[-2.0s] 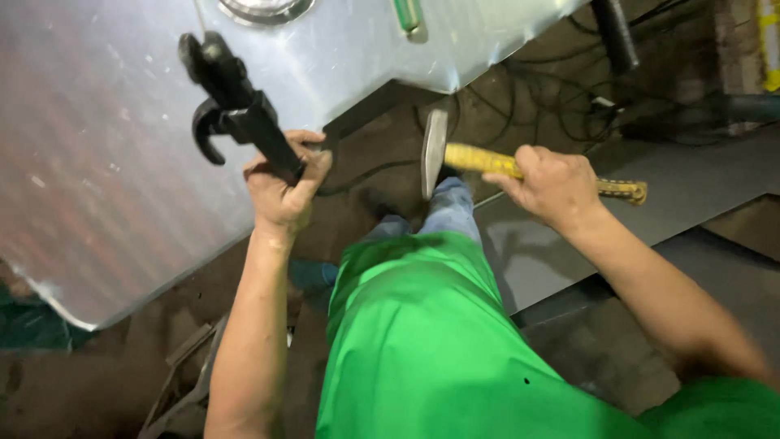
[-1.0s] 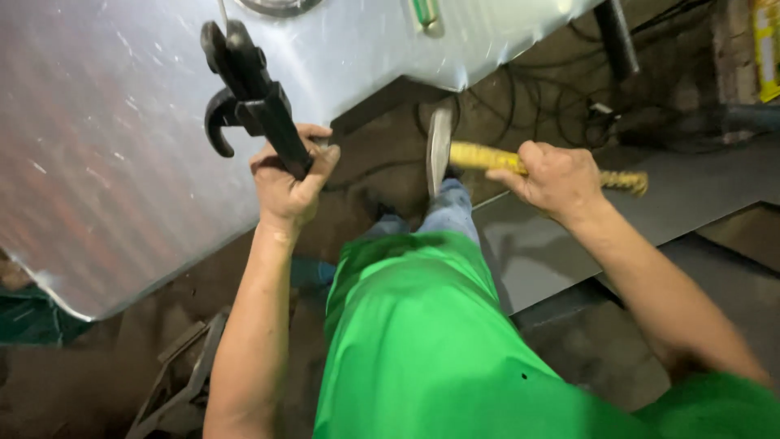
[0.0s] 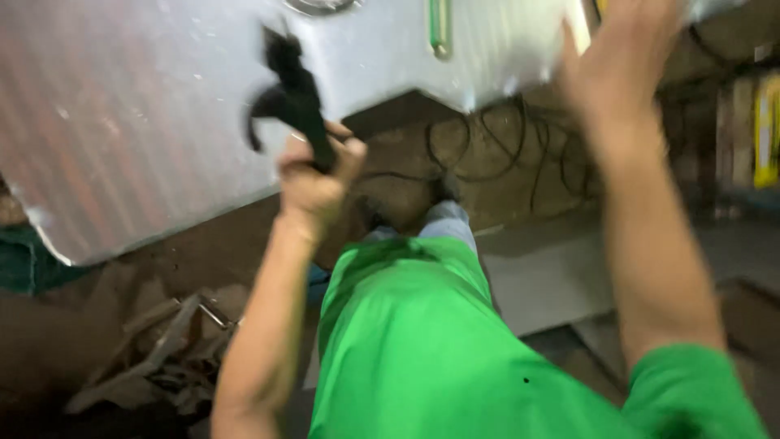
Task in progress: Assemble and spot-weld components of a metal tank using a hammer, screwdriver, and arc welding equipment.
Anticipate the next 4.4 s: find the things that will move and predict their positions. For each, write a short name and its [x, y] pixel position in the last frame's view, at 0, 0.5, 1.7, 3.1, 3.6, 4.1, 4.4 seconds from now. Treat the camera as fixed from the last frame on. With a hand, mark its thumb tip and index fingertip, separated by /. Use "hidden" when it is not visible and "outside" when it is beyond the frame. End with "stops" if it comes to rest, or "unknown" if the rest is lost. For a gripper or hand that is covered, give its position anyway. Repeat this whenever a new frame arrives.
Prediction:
black welding electrode holder: [292, 100] [490, 150] [686, 149] hidden hidden hidden hidden
green-handled flat screwdriver: [439, 18] [439, 18] [439, 18] [439, 18] [439, 18] [423, 129] [417, 177]
left hand: [357, 147]/[346, 154] [473, 221]/[443, 200] [436, 97]/[431, 51] [442, 101]/[438, 45] [423, 108]/[470, 94] [387, 102]/[382, 25] [395, 41]/outside
right hand: [561, 6]/outside [475, 169]/[471, 163] [724, 138]/[699, 136] [560, 130]/[558, 137] unknown

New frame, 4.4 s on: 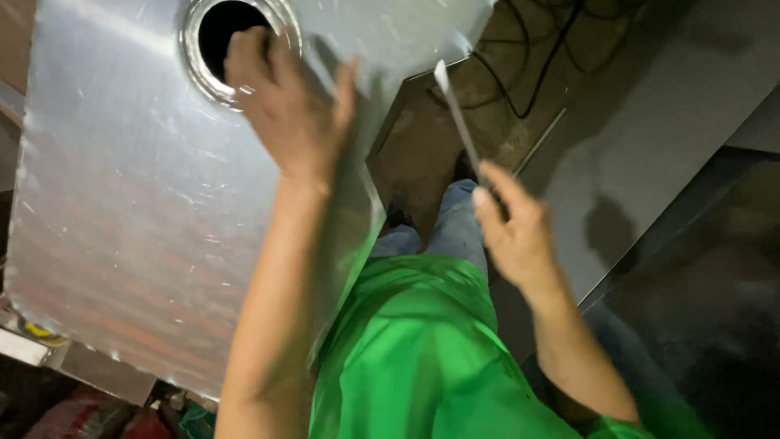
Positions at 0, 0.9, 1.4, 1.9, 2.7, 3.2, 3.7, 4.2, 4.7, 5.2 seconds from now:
green-handled flat screwdriver: [475, 165] [415, 187] [433, 186] [506, 168] [510, 136] [478, 142] [432, 161] [429, 168] [434, 182] [420, 157]
left hand: [358, 64]/[284, 31] [322, 21]/[280, 62] [321, 25]/[280, 62] [436, 100]/[463, 49] [393, 117]/[352, 45] [398, 112]/[355, 44] [448, 173]/[414, 145] [439, 164]/[448, 174] [448, 140]/[444, 126] [437, 137]/[446, 128]
right hand: [476, 189]/[484, 158] [427, 184]/[401, 195] [439, 187]/[420, 202] [498, 184]/[495, 167] [498, 154]/[494, 125] [476, 182]/[476, 145] [443, 174]/[435, 171] [565, 60]/[572, 43] [485, 44]/[496, 25] outside

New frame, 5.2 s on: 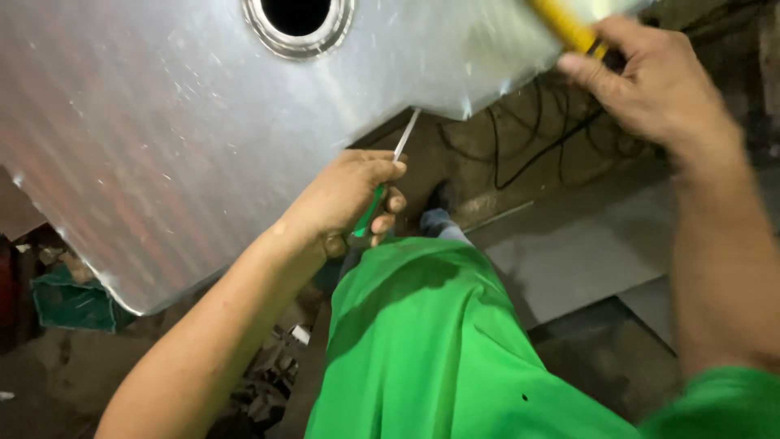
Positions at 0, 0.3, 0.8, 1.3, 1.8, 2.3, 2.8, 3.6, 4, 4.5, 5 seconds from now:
yellow-handled hammer: [587, 41] [483, 46] [516, 37] [565, 128] [528, 217] [519, 182] [514, 189] [500, 191] [502, 189] [539, 147] [485, 314]
green-handled flat screwdriver: [389, 174] [394, 181] [412, 194] [409, 188] [402, 175] [399, 179] [402, 179] [402, 183] [404, 182] [403, 197] [412, 198]
left hand: [401, 168]/[414, 166] [408, 172]/[411, 183] [427, 180]/[427, 197] [412, 197]/[420, 185] [404, 179]/[409, 181] [404, 180]/[403, 192] [405, 180]/[398, 195] [403, 181]/[395, 198] [404, 186]/[399, 202] [408, 194]/[407, 216] [426, 182]/[441, 203]
right hand: [575, 57]/[598, 21] [499, 50]/[501, 30] [530, 49]/[537, 28] [554, 152]/[553, 146] [502, 226]/[527, 208] [491, 194]/[525, 183] [484, 191]/[518, 188] [472, 191]/[503, 188] [474, 193]/[506, 189] [517, 153]/[542, 167] [471, 328]/[478, 299]

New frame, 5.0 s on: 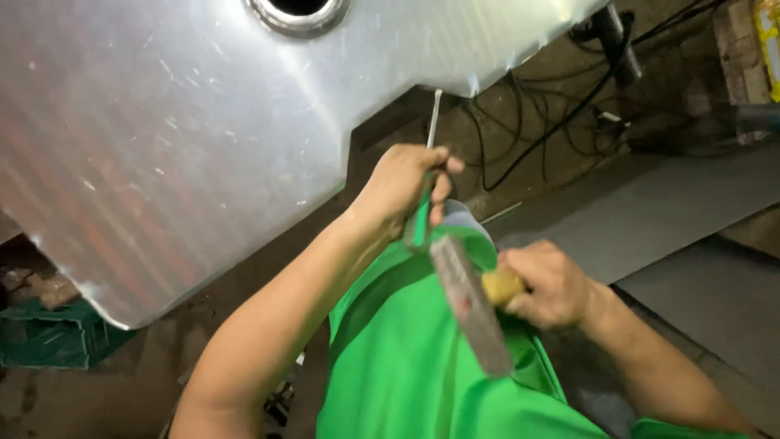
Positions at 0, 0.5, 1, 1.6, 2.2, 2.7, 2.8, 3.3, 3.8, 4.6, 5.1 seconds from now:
yellow-handled hammer: [512, 287] [475, 298] [489, 286] [526, 167] [544, 185] [522, 204] [518, 208] [506, 219] [475, 307] [457, 316] [493, 243]
green-handled flat screwdriver: [428, 168] [439, 160] [416, 173] [402, 149] [411, 184] [401, 191] [400, 189] [398, 184] [407, 156] [417, 169] [404, 153]
left hand: [443, 150]/[458, 172] [450, 141]/[464, 156] [428, 186]/[417, 197] [409, 156]/[403, 161] [417, 180]/[409, 206] [412, 191]/[405, 222] [408, 190]/[401, 220] [413, 183]/[401, 213] [425, 154]/[422, 191] [432, 165]/[433, 186] [406, 156]/[406, 171]
right hand: [504, 298]/[504, 271] [460, 325]/[479, 307] [477, 308]/[487, 293] [490, 177]/[527, 173] [516, 192]/[546, 187] [502, 212]/[526, 209] [498, 215]/[524, 215] [488, 227]/[511, 231] [463, 329]/[479, 300] [438, 328]/[458, 308] [483, 239]/[498, 250]

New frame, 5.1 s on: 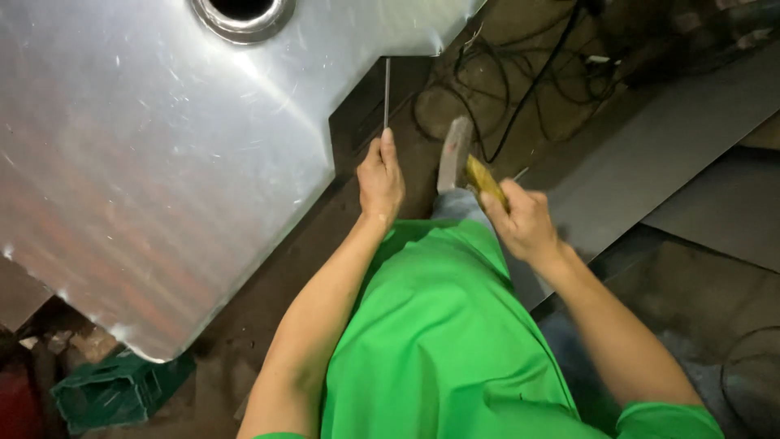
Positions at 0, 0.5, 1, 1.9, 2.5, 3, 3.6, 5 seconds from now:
yellow-handled hammer: [494, 193] [503, 109] [512, 106] [518, 85] outside stops
black welding electrode holder: outside outside outside outside outside outside hidden [449, 145]
green-handled flat screwdriver: [386, 128] [386, 125] [384, 130] [386, 127] [385, 127] [377, 142] [376, 157] [384, 129]
left hand: [388, 129]/[394, 147] [386, 128]/[389, 149] [385, 132]/[388, 156] [384, 135]/[388, 157] [385, 135]/[388, 157] [379, 142]/[386, 159] [378, 156]/[384, 178] [419, 163]/[398, 123]
right hand: [484, 193]/[503, 201] [472, 124]/[511, 113] [482, 129]/[521, 106] [486, 110]/[528, 88] [432, 38]/[462, 19] [575, 30]/[581, 45] outside [438, 163]/[451, 160]

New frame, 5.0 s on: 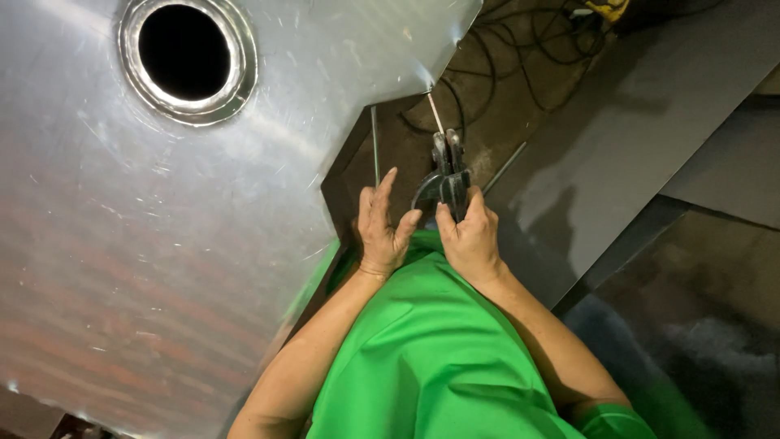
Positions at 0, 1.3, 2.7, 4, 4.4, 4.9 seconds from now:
yellow-handled hammer: [607, 10] [607, 10] [607, 10] [607, 10] outside [520, 96]
black welding electrode holder: [450, 183] [448, 180] [452, 180] outside hidden hidden
green-handled flat screwdriver: [377, 180] [378, 181] [377, 179] [374, 207] [395, 216] [256, 163]
left hand: [422, 210]/[391, 170] [420, 207]/[392, 172] [421, 207]/[391, 170] [402, 198]/[390, 197] [434, 221]/[416, 211] [333, 172]/[277, 156]
right hand: [442, 202]/[455, 196] [442, 204]/[453, 191] [442, 202]/[452, 188] outside outside [505, 120]/[531, 123]

